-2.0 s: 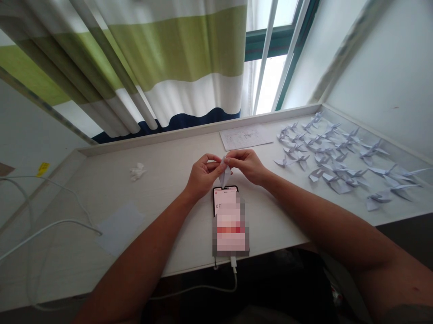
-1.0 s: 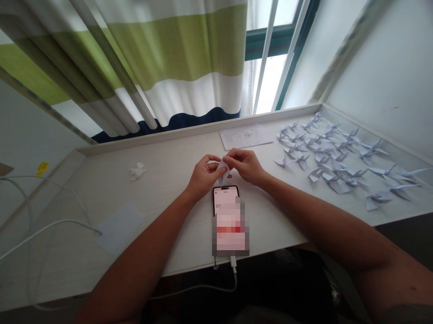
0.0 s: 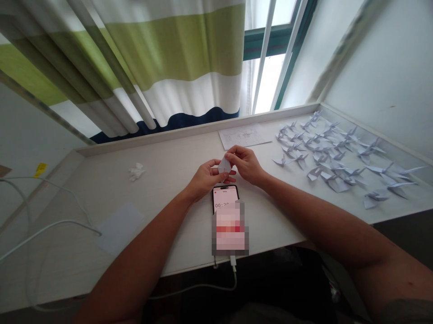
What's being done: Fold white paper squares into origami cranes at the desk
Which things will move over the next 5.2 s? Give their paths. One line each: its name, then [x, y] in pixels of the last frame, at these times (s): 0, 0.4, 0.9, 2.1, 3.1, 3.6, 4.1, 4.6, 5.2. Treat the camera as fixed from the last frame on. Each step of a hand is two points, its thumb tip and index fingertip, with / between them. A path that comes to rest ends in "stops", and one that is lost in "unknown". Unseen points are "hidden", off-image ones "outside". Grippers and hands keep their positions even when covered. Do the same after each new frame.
left hand: [234, 175]/[229, 167] [233, 172]/[230, 172] [231, 166]/[230, 172] [234, 168]/[229, 172] [221, 170]/[221, 165] [219, 173]/[222, 172] [218, 170]/[221, 173] [218, 171]/[220, 172] [217, 171]/[220, 168]
right hand: [223, 154]/[229, 160] [221, 155]/[226, 166] [218, 160]/[228, 169] [224, 149]/[232, 165] [218, 159]/[228, 163] [223, 172]/[220, 174] [222, 169]/[222, 172] [222, 169]/[222, 171] [222, 168]/[222, 167]

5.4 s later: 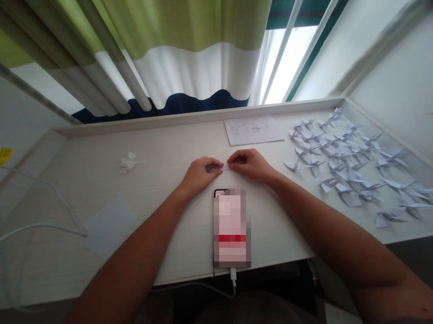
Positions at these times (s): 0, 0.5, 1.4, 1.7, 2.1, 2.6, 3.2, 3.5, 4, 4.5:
left hand: [221, 172]/[223, 168] [220, 170]/[223, 169] [211, 167]/[222, 166] [217, 170]/[223, 166] [221, 172]/[224, 166] stops
right hand: [231, 166]/[228, 165] [228, 166]/[226, 166] [230, 168]/[223, 166] [229, 168]/[222, 171] [231, 166]/[226, 168] [228, 170]/[225, 171] [227, 169]/[223, 154] [237, 153]/[236, 158] [227, 175]/[224, 175] [226, 174]/[223, 175]

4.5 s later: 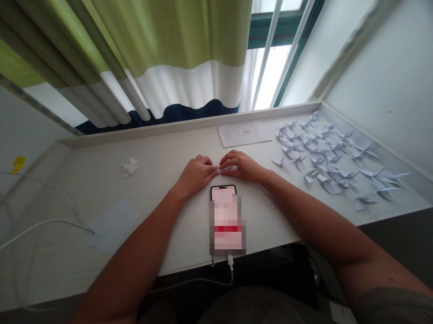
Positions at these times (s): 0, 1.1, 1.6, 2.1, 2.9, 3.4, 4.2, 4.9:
right hand: [221, 173]/[219, 174] [223, 168]/[223, 171] [225, 168]/[221, 169] [220, 171]/[219, 173] [221, 168]/[222, 171] [222, 168]/[224, 171] [221, 166]/[223, 170] [227, 167]/[222, 163]

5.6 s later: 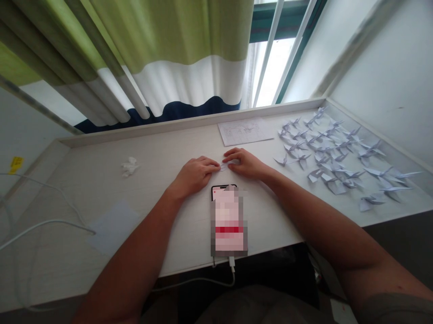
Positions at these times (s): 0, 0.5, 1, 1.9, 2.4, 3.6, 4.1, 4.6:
right hand: [229, 165]/[220, 164] [223, 165]/[220, 164] [224, 164]/[220, 163] [223, 167]/[219, 165] [223, 165]/[221, 164] [220, 165]/[221, 167] [222, 173]/[222, 175] [222, 171]/[221, 174]

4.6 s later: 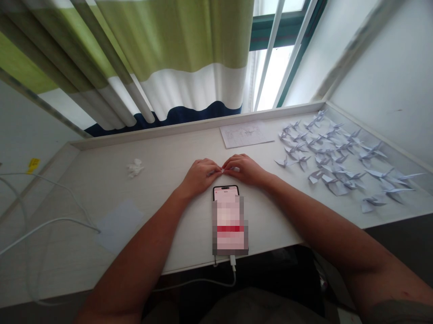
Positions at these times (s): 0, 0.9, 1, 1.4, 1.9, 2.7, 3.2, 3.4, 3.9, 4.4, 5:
right hand: [224, 172]/[223, 175] [226, 169]/[225, 174] [226, 169]/[225, 173] [225, 170]/[225, 171] [227, 171]/[224, 169] [228, 170]/[224, 168] [229, 168]/[225, 166] [228, 171]/[224, 167] [224, 169]/[222, 168] stops

